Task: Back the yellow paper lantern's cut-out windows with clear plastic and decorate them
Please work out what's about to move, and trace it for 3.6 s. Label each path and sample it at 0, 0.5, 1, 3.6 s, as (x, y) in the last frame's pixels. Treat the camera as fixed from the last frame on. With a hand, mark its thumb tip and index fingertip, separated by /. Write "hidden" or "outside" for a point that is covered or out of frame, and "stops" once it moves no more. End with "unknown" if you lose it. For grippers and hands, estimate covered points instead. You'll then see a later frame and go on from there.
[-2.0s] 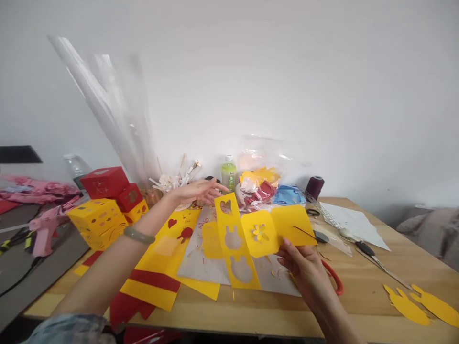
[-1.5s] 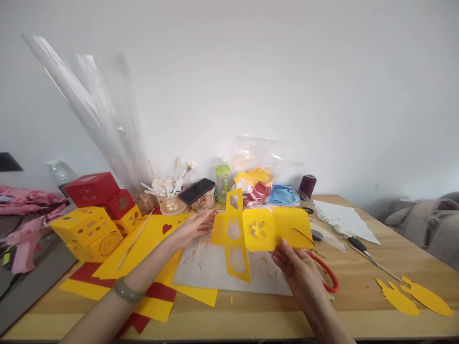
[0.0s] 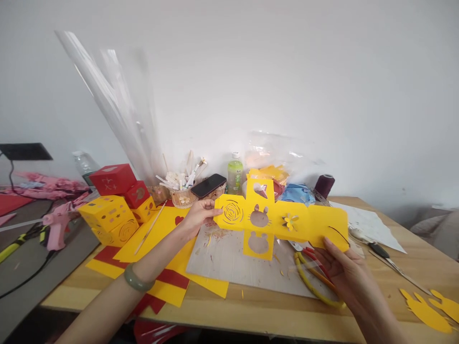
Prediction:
yellow paper lantern template: (280, 220) (234, 204) (213, 218) (218, 240)
left hand: (226, 210)/(218, 209) (195, 186)/(191, 183) (244, 299)/(257, 283) unknown
right hand: (319, 240)/(318, 235) (328, 233)/(317, 228) (340, 258)/(333, 255) unknown

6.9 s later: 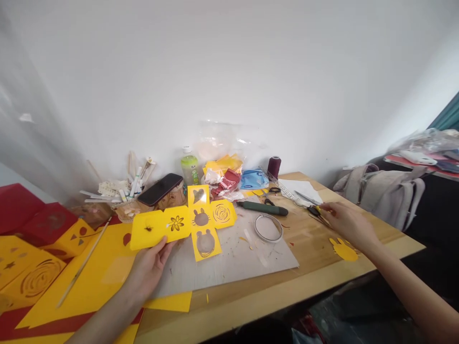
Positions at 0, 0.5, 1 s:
red and yellow handled scissors: (318, 205) (330, 214) (330, 214)
yellow rabbit-shaped paper cutout: (360, 244) (360, 244) (343, 241)
left hand: (166, 239)/(164, 224) (173, 248)/(176, 232) (189, 278)/(192, 268)
right hand: (320, 213)/(321, 207) (362, 229)/(364, 235) (337, 257)/(337, 240)

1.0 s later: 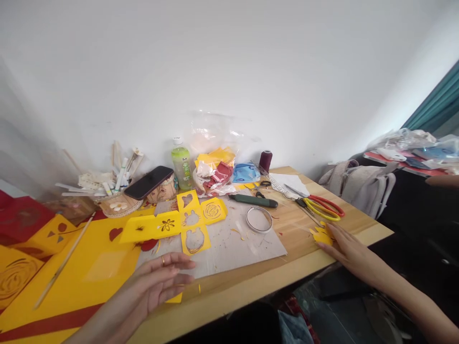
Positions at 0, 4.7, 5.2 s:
white marker pen: hidden (119, 154) (221, 203)
yellow rabbit-shaped paper cutout: (321, 238) hidden (299, 230)
yellow rabbit-shaped paper cutout: (327, 229) hidden (307, 221)
left hand: (182, 269)/(185, 260) (104, 133)/(102, 130) (185, 198)/(181, 205)

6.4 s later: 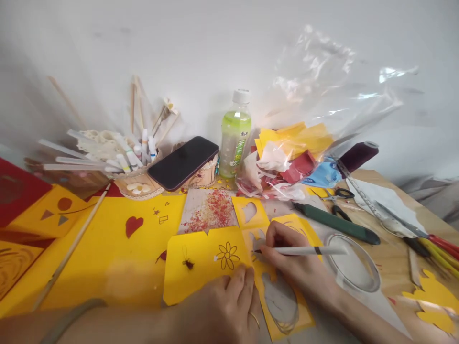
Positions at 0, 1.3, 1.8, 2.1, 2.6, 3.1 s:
white marker pen: (301, 250) (304, 253) (307, 253) (305, 259) stops
left hand: (252, 303)/(257, 286) (260, 298)/(254, 281) stops

